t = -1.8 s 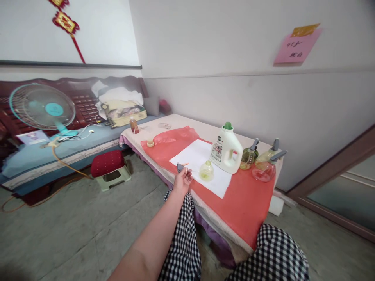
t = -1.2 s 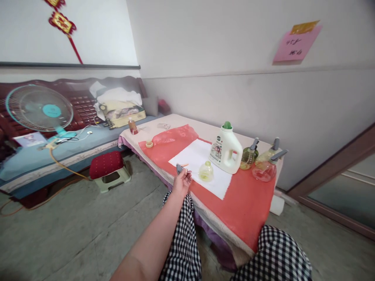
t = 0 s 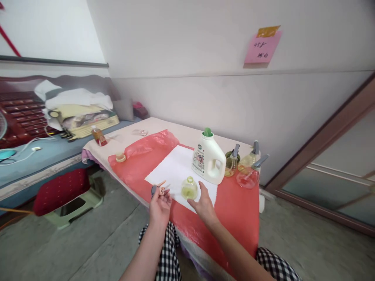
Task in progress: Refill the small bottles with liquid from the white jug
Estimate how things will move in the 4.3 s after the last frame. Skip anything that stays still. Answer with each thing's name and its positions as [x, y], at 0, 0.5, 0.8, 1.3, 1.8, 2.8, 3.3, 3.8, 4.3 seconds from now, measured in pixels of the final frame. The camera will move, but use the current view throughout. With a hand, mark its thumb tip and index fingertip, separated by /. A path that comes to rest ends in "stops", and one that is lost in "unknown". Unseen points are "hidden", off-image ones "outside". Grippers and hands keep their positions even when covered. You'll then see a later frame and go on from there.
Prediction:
white jug with green spout: [208, 158] [208, 156] [213, 161] [254, 189] [252, 189] [249, 179] [248, 175] stops
right hand: [191, 199]/[199, 183] [202, 160]/[212, 156] [206, 156]/[213, 155] [234, 193]/[242, 184] [231, 191]/[230, 169] [230, 184]/[219, 164] [229, 182]/[217, 162] [229, 180]/[216, 161] [230, 178]/[215, 160]

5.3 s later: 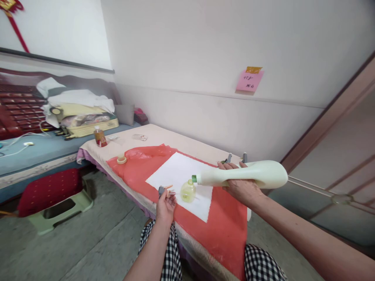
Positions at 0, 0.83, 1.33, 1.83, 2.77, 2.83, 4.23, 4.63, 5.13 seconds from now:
white jug with green spout: [240, 176] [241, 173] [241, 172] [239, 171] [237, 168] [236, 168] [231, 163] [233, 161] [239, 160]
right hand: [227, 179]/[216, 164] [227, 177]/[217, 163] [226, 177]/[217, 163] [225, 176]/[215, 163] [222, 174]/[210, 164] [222, 174]/[210, 164] [220, 171]/[204, 166] [221, 170]/[205, 164] [222, 167]/[220, 151]

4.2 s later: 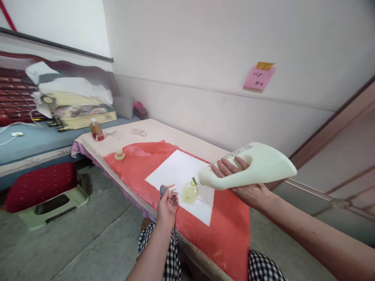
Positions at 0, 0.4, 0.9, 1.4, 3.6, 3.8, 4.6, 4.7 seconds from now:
white jug with green spout: [244, 167] [247, 166] [254, 165] [199, 150] [197, 159] stops
grey spray head with tube: [163, 190] [163, 188] [164, 187] [164, 186] [161, 196] [162, 191] [178, 164] [185, 168]
left hand: [169, 189]/[171, 192] [168, 188]/[170, 191] [169, 187]/[170, 189] [169, 187]/[169, 186] [168, 198]/[169, 199] [168, 192]/[169, 195] [188, 170]/[183, 168] [193, 175]/[188, 170]
right hand: [230, 175]/[212, 168] [230, 174]/[213, 167] [231, 170]/[230, 152] [197, 149]/[201, 146] unknown

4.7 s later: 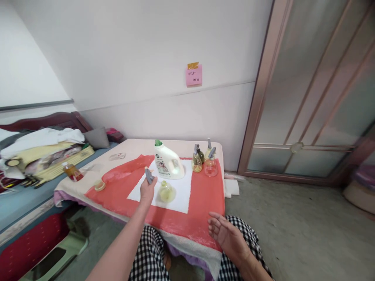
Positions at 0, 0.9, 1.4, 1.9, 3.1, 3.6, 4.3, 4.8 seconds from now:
small clear yellow bottle: [166, 192] [169, 192] [168, 191] [173, 185] [173, 189] [171, 186] [172, 187] [172, 190]
grey spray head with tube: [149, 176] [160, 174] [154, 172] [159, 169] stops
left hand: [157, 178]/[153, 175] [166, 176]/[164, 173] [160, 172]/[158, 169] [163, 172]/[165, 172] [161, 170]/[165, 172] [158, 169]/[164, 172] [163, 170]/[166, 172] [163, 171]/[165, 173]
right hand: [220, 219]/[213, 214] [171, 200]/[172, 181] [168, 199]/[170, 182] [173, 192]/[174, 177] [176, 181]/[172, 184] [171, 191]/[174, 178] [171, 193]/[174, 177] [176, 180]/[170, 185]

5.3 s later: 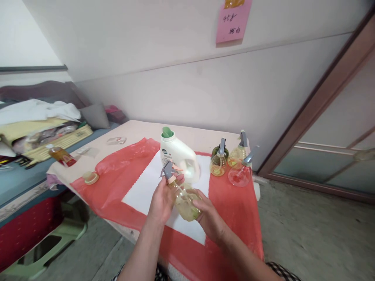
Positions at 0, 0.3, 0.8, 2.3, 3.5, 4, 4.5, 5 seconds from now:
grey spray head with tube: [168, 170] [166, 173] [165, 172] [162, 176] [159, 176] [162, 174] [165, 176] [168, 173]
left hand: [166, 176]/[175, 176] [168, 177]/[175, 175] [166, 178]/[174, 178] [170, 179]/[172, 176] [169, 178]/[167, 177] [168, 179]/[171, 178] [172, 180]/[175, 179] [172, 179]/[177, 178]
right hand: [192, 200]/[187, 192] [195, 193]/[181, 197] [193, 197]/[182, 198] [186, 211]/[191, 186] [189, 207]/[188, 191] [190, 205]/[190, 190] [191, 205]/[192, 188] [197, 194]/[184, 199]

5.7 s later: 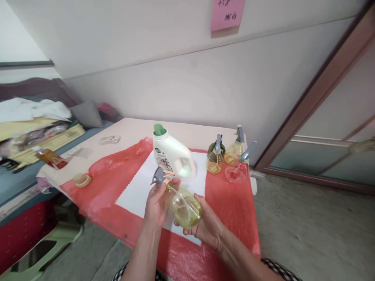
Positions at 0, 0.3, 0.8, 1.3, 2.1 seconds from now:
small clear yellow bottle: [185, 208] [186, 207] [183, 208] [178, 201] [179, 199]
grey spray head with tube: [159, 175] [160, 174] [160, 174] [151, 178] [152, 176]
left hand: [165, 181]/[170, 179] [165, 181]/[170, 179] [166, 181]/[171, 181] [160, 179]/[162, 181] [158, 178]/[162, 177]
right hand: [193, 192]/[178, 200] [193, 192]/[179, 199] [192, 192]/[175, 205] [176, 215]/[185, 187] [179, 216]/[185, 186]

